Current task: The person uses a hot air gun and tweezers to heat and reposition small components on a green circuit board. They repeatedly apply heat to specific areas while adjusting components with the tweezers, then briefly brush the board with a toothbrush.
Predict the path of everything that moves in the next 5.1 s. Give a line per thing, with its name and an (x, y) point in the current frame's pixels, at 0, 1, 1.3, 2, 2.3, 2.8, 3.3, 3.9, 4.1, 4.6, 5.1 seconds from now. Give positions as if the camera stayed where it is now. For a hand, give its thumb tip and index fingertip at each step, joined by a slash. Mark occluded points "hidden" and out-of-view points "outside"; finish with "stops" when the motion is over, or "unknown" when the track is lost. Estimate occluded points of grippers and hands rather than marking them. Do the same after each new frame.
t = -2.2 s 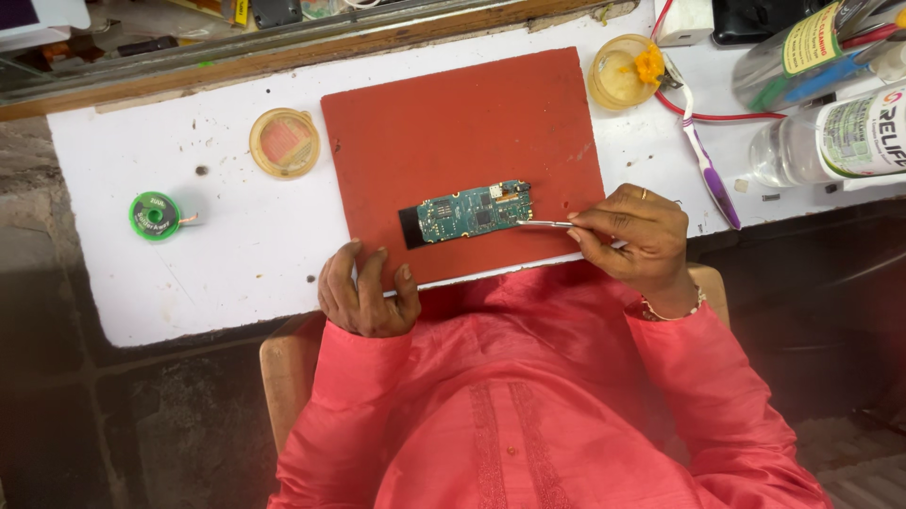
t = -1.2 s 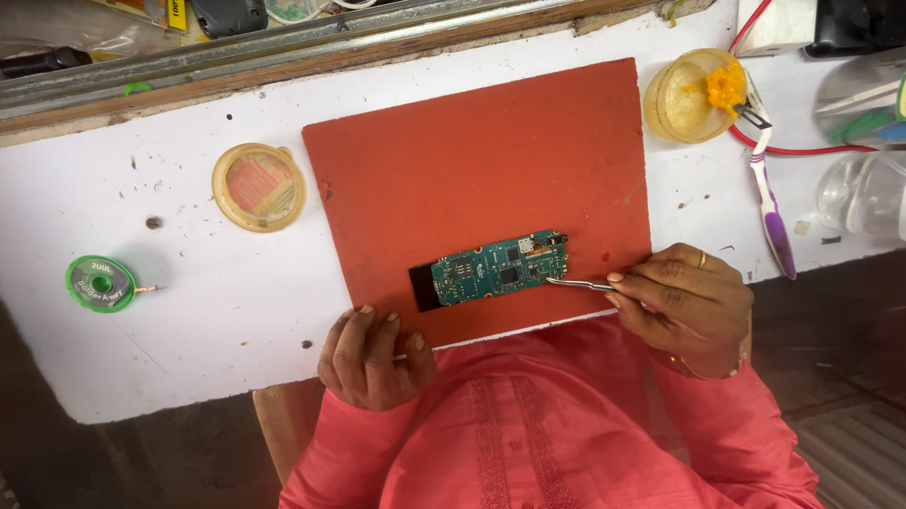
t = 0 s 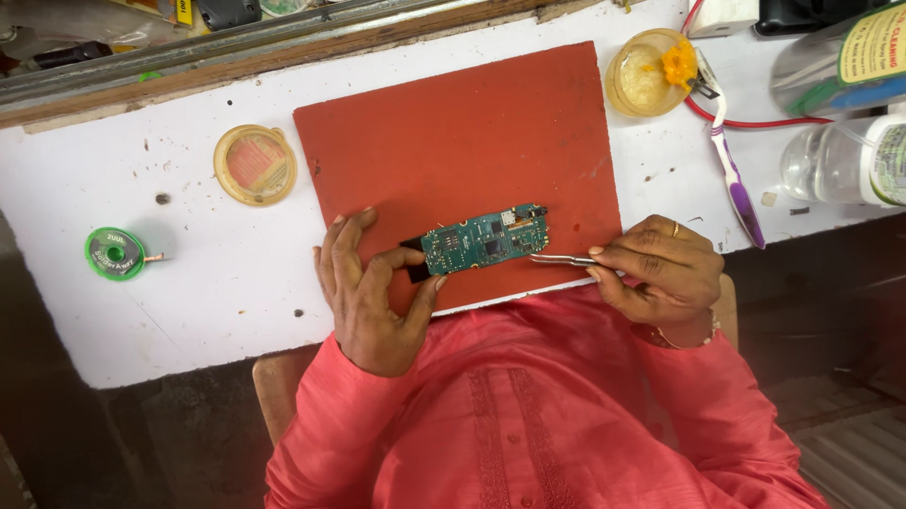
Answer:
metal tweezers: (571, 260) (569, 256) (569, 257) (568, 256) (575, 256) (751, 218) (743, 149) (720, 98) (736, 117) (687, 152) (571, 261)
right hand: (588, 255)/(599, 245) (587, 255)/(593, 245) (588, 255)/(594, 244) (587, 254)/(593, 243) (598, 253)/(607, 243) (750, 244)/(763, 230) (741, 145)/(750, 139) (731, 106)/(733, 91) (752, 125)/(755, 117) (695, 179)/(707, 162) (583, 269)/(593, 268)

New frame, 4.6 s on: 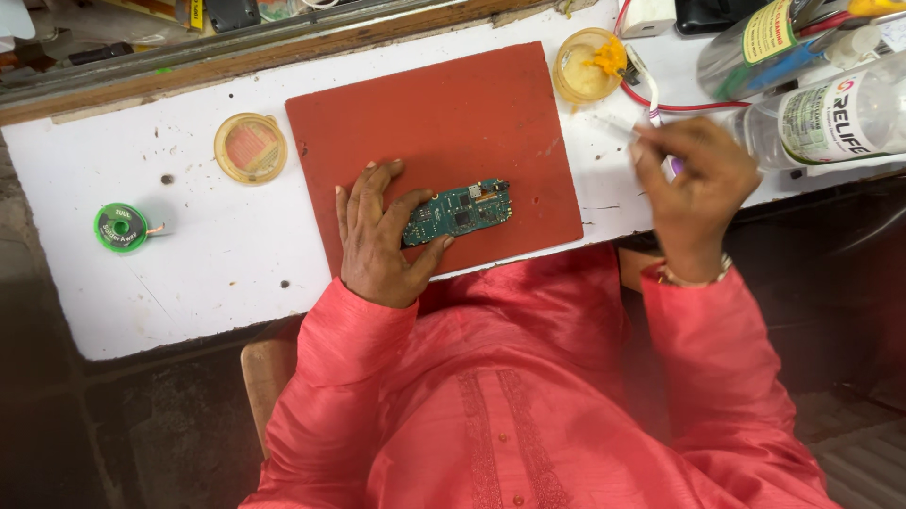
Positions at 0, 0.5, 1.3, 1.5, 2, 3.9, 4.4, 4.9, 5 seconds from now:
metal tweezers: (623, 126) (531, 228) (535, 225) (546, 224) (575, 191) hidden hidden (581, 372) (581, 314)
black hot air gun with hose: hidden hidden hidden hidden hidden hidden hidden (368, 321) (329, 319)
left hand: (447, 243)/(427, 200) (447, 242)/(426, 198) (448, 242)/(428, 199) (448, 242)/(428, 199) (447, 241)/(427, 198) (367, 284)/(350, 273) (482, 339)/(485, 341) (481, 377)/(470, 405) (446, 341)/(424, 396)
right hand: (633, 150)/(639, 133) (543, 237)/(549, 231) (550, 235)/(558, 229) (556, 237)/(567, 223) (587, 207)/(601, 192) unknown

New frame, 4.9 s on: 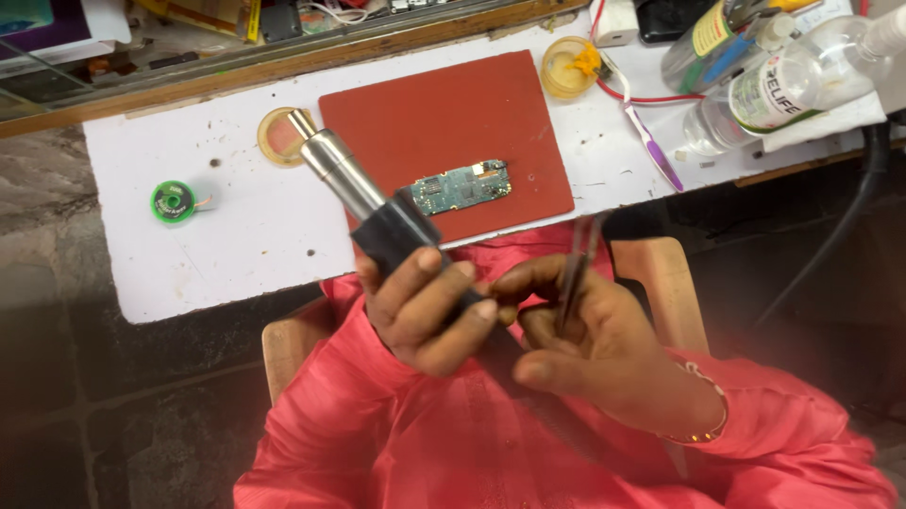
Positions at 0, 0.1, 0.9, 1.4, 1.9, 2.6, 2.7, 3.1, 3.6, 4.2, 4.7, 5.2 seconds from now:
metal tweezers: (576, 271) (575, 234) (550, 178) (544, 189) (544, 191) (541, 188) (541, 187) (539, 186) (537, 185) (537, 185) (533, 191) (536, 193)
black hot air gun with hose: (394, 238) (362, 229) (429, 184) (448, 156) (467, 171) (437, 248) (435, 242) (440, 247) (446, 249) (439, 236) (448, 218) (460, 109)
left hand: (490, 294)/(482, 307) (460, 257)/(442, 294) (430, 233)/(385, 233) (447, 203)/(429, 208) (559, 176)/(535, 167) (489, 264)/(485, 252) (494, 260)/(488, 248) (500, 257)/(491, 248) (505, 255)/(492, 248) (504, 249)/(487, 248) (522, 217)/(501, 229) (470, 138)/(466, 174)
right hand: (526, 346)/(513, 286) (578, 278)/(550, 237) (569, 178)/(576, 157) (562, 187)/(567, 167) stops

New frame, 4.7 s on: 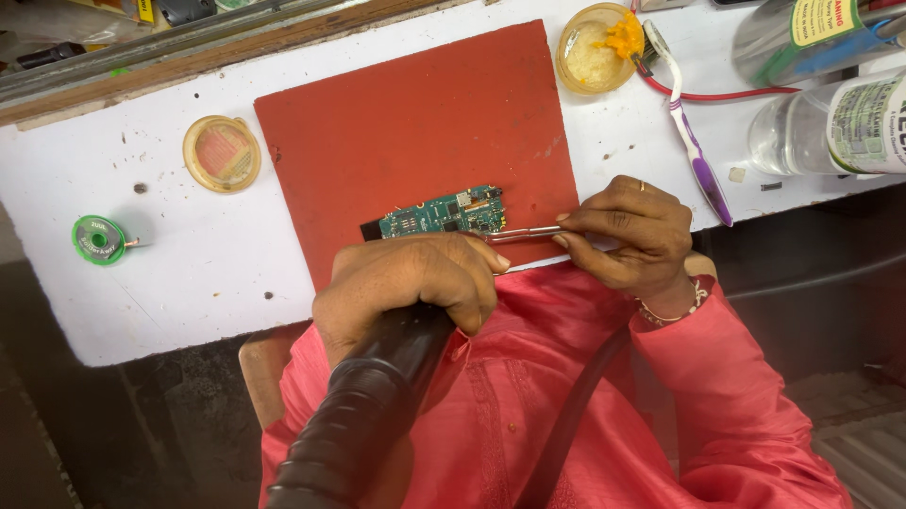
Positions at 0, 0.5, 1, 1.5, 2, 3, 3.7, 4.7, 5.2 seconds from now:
black hot air gun with hose: (411, 336) (410, 242) (406, 226) (420, 235) (387, 333) (387, 343) (378, 333) (384, 334) (373, 326)
left hand: (503, 349)/(480, 340) (408, 356)/(415, 352) (397, 303)/(386, 313) (370, 337)/(407, 346) (399, 344)/(423, 350) (408, 322)/(429, 335) (402, 318)/(424, 326) (424, 308)/(430, 327) (398, 310)/(417, 325)
right hand: (558, 227)/(567, 214) (565, 227)/(572, 211) (572, 236)/(573, 217) (570, 231)/(575, 211) (564, 221)/(574, 207) (569, 219)/(577, 203) stops

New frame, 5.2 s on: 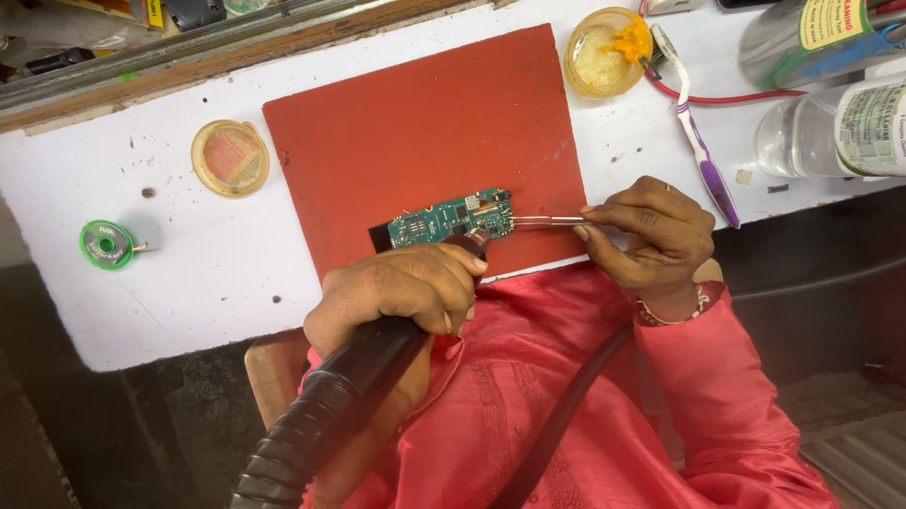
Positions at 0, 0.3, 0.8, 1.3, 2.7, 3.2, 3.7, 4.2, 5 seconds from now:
black hot air gun with hose: (396, 331) (403, 334) (402, 333) (425, 269) (407, 315) (391, 354) (395, 338) stops
left hand: (424, 315)/(438, 330) (447, 309)/(443, 329) (435, 344)/(433, 352) (394, 388)/(393, 377) (445, 323)/(411, 344) (368, 404)/(425, 343) (335, 481)/(434, 322) outside/(427, 327) (318, 491)/(425, 323)

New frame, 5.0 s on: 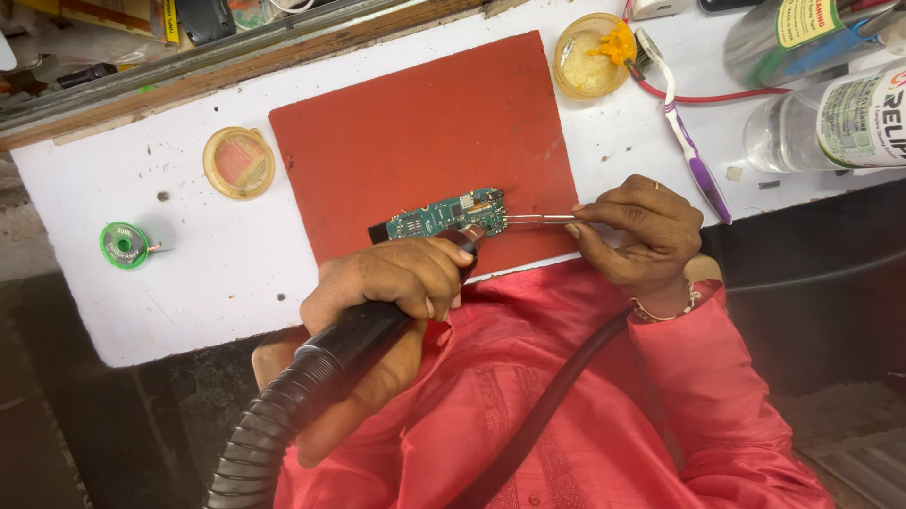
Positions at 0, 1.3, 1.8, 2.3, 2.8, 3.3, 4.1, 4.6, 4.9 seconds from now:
black hot air gun with hose: (379, 318) (395, 328) (387, 329) (376, 322) (390, 324) (394, 327) (394, 326) (379, 319) (394, 327)
left hand: (307, 462)/(416, 310) (414, 335)/(437, 315) (370, 388)/(426, 318) (307, 469)/(412, 321) (353, 402)/(426, 316) (386, 362)/(432, 317) (378, 369)/(432, 315) (378, 359)/(430, 303) (384, 367)/(430, 316)

